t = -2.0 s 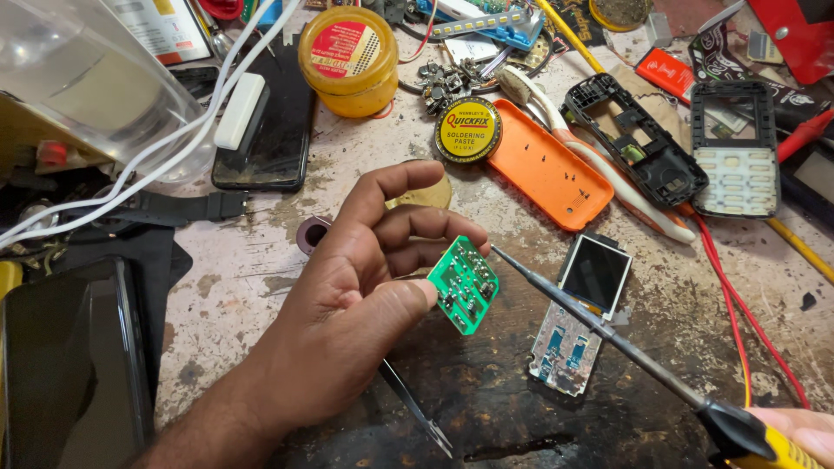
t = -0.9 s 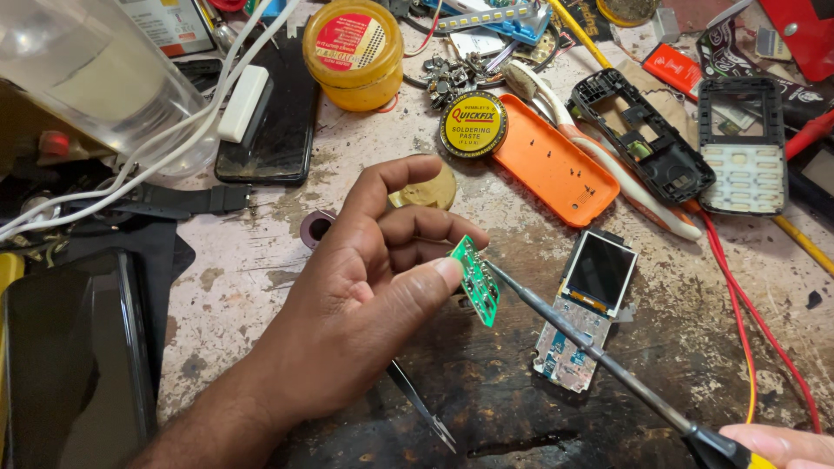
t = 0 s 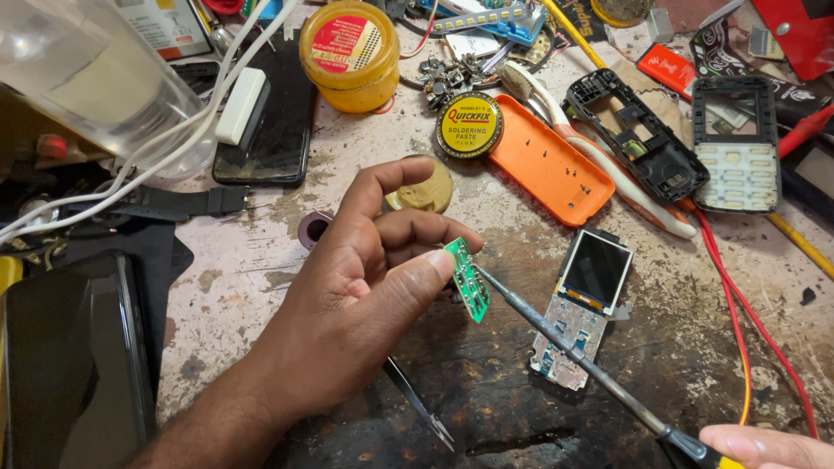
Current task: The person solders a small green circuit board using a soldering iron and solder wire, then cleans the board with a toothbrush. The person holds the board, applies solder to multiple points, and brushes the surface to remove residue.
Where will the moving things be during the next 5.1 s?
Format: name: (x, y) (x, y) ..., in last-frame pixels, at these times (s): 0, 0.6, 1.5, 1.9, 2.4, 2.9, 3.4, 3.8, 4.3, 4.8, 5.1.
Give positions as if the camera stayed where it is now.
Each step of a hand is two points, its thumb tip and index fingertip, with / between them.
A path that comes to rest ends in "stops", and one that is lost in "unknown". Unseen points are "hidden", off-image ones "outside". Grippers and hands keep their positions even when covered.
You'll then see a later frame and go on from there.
small green circuit board: (468, 280) (469, 278) (449, 279) (451, 280) (450, 288) (446, 287) (446, 288) (444, 268) stops
yellow-handled soldering iron: (632, 404) (634, 405) (639, 402) (639, 403) (658, 394) (668, 384) (677, 379) (652, 395) (626, 399) (625, 403) (618, 405)
left hand: (441, 262)/(434, 171) (440, 261)/(433, 171) (412, 258)/(435, 168) (417, 257)/(436, 170) (421, 271)/(438, 172) (419, 265)/(436, 170) (419, 263)/(436, 166) (414, 220)/(434, 174) (420, 217)/(433, 175) stops
right hand: (750, 427)/(705, 422) (750, 428)/(704, 422) (746, 427)/(700, 421) (747, 426)/(700, 420) (749, 427)/(701, 420) (746, 422)/(697, 415) (749, 425)/(698, 417) (742, 432)/(686, 422) (749, 443)/(700, 430) (750, 446)/(711, 436) (747, 444)/(713, 435)

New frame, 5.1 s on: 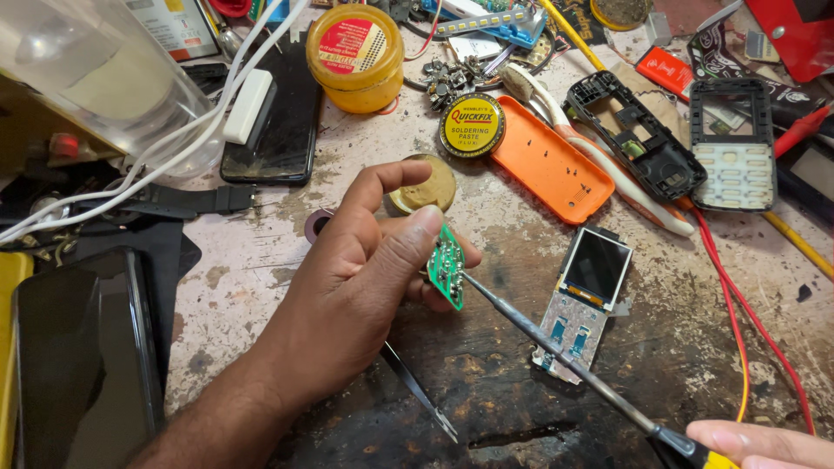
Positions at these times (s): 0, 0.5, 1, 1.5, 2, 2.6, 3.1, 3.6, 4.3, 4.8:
small green circuit board: (447, 267) (447, 267) (446, 267) (446, 268) (438, 265) (430, 247) (437, 222) (433, 210) (489, 215) (517, 247)
yellow-handled soldering iron: (619, 404) (619, 404) (623, 399) (616, 404) (634, 397) (816, 284) outside outside outside outside
left hand: (425, 217)/(431, 177) (427, 217)/(432, 175) (421, 213)/(434, 177) (421, 213)/(437, 178) (410, 220)/(440, 181) (396, 216)/(442, 175) (405, 187)/(460, 175) (452, 256)/(453, 155) (505, 291)/(494, 164) (527, 321)/(518, 192)
right hand: (747, 442)/(713, 433) (743, 441)/(715, 433) (739, 440)/(717, 433) (732, 438)/(718, 433) (732, 437)/(723, 434) (809, 361)/(803, 354) outside outside (561, 240)/(543, 183) (583, 233)/(558, 215)

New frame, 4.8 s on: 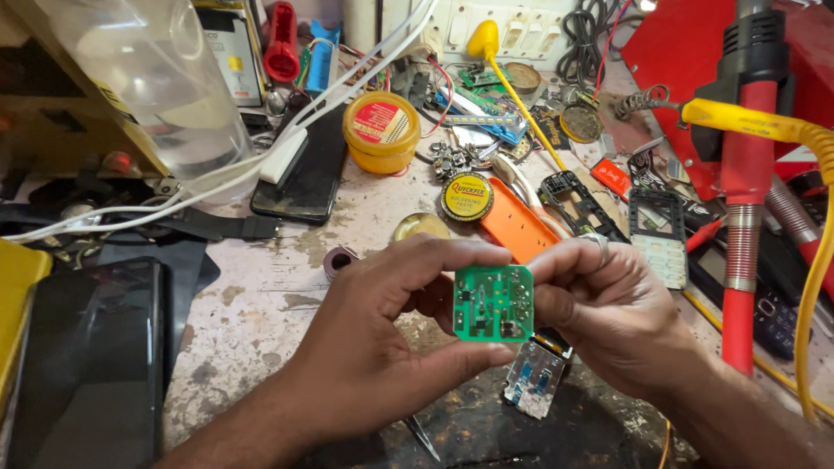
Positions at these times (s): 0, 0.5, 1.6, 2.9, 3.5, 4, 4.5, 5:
small green circuit board: (494, 302) (484, 300) (475, 285) (491, 317) (490, 311) (502, 307) (503, 310) (501, 304)
left hand: (503, 360)/(502, 259) (481, 338)/(486, 253) (481, 333)/(477, 239) (503, 361)/(483, 274) (506, 365)/(463, 244) (522, 376)/(481, 256) (530, 385)/(480, 276) (516, 371)/(477, 274)
right hand: (545, 298)/(525, 281) (534, 303)/(525, 274) (541, 294)/(539, 272) (530, 318)/(531, 299) (533, 323)/(536, 288) (537, 313)/(536, 280) (532, 316)/(529, 283) (534, 311)/(536, 280)

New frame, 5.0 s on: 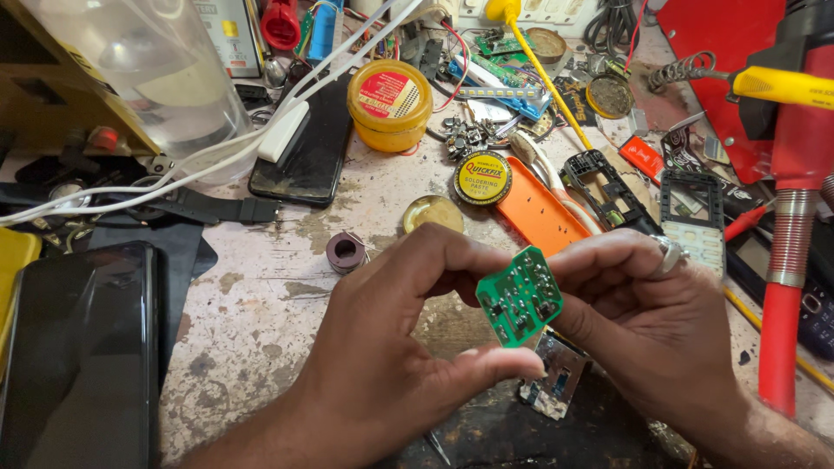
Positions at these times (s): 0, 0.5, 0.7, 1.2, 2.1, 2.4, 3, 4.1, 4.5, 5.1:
small green circuit board: (519, 297) (514, 284) (514, 285) (517, 285) (455, 256) (460, 265) (467, 264) (447, 247) (430, 236) (466, 255)
white and orange toothbrush: (563, 194) (563, 194) (563, 194) (563, 194) (563, 194) (590, 222) (759, 215) (614, 327) (526, 344) (567, 331)
left hand: (536, 374)/(496, 266) (520, 342)/(491, 253) (518, 342)/(491, 251) (520, 346)/(495, 250) (464, 295)/(454, 225) (477, 311)/(483, 232) (493, 313)/(477, 231) (481, 287)/(464, 211) (477, 267)/(455, 159) (495, 298)/(492, 191)
right hand: (554, 304)/(556, 270) (570, 304)/(571, 270) (579, 309)/(577, 264) (577, 313)/(572, 257) (701, 227)/(696, 212) (629, 276)/(636, 260) (730, 284)/(719, 216) (594, 345)/(577, 277) (551, 360)/(537, 293) (589, 342)/(586, 279)

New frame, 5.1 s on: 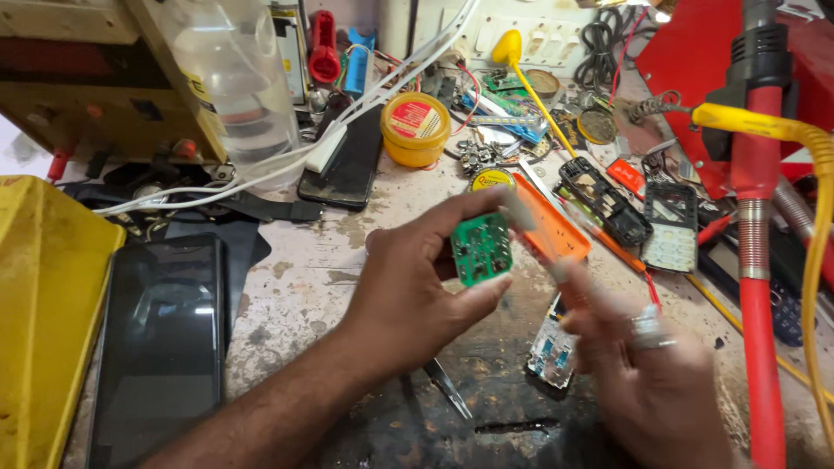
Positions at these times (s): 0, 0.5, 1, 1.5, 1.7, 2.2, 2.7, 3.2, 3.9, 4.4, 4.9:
small green circuit board: (482, 248) (474, 238) (473, 251) (459, 240) (476, 252) (485, 256) (492, 266) (487, 255) (488, 234) (508, 247) (508, 244)
white and orange toothbrush: (567, 271) (583, 280) (540, 309) (528, 294) (561, 297) (565, 304) (570, 312) (580, 313) (549, 308) (544, 309) (542, 307)
left hand: (506, 282)/(503, 195) (508, 276)/(497, 188) (506, 272)/(485, 183) (498, 282)/(473, 147) (503, 289)/(468, 158) (511, 289)/(481, 173) (527, 306)/(465, 158) (516, 282)/(500, 187) (504, 270)/(497, 198) (490, 241)/(493, 211) (514, 275)/(515, 200)
right hand: (585, 326)/(581, 272) (582, 332)/(579, 281) (550, 350)/(555, 300) (542, 342)/(543, 292) (565, 342)/(564, 294) (577, 353)/(576, 305) (569, 361)/(573, 310) (596, 360)/(599, 314) (559, 346)/(560, 295) (551, 361)/(554, 317) (558, 375)/(566, 329)

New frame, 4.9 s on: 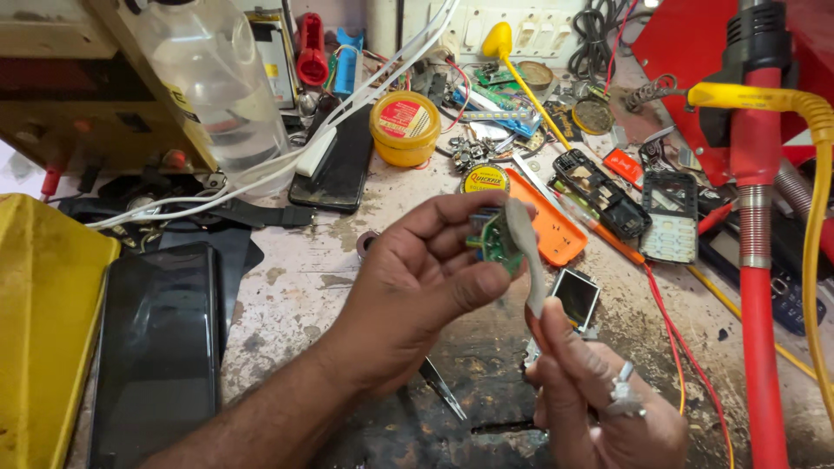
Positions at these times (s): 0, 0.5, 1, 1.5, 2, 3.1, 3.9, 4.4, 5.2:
small green circuit board: (499, 244) (520, 257) (494, 229) (496, 234) (500, 232) (455, 237) (500, 251) (500, 273) (491, 270)
white and orange toothbrush: (536, 306) (564, 287) (563, 304) (533, 291) (537, 312) (655, 196) (620, 188) stops
left hand: (504, 276)/(506, 198) (510, 285)/(515, 214) (491, 261)/(494, 198) (495, 261)/(494, 196) (503, 267)/(502, 202) (482, 267)/(470, 217) (515, 295)/(500, 222) (523, 317)/(498, 234) (500, 301)/(494, 237)
right hand: (559, 373)/(565, 327) (573, 355)/(579, 312) (554, 356)/(563, 311) (541, 351)/(547, 303) (545, 362)/(547, 316) (667, 245)/(660, 199) (528, 288)/(511, 225) (525, 302)/(493, 250) (532, 315)/(514, 248)

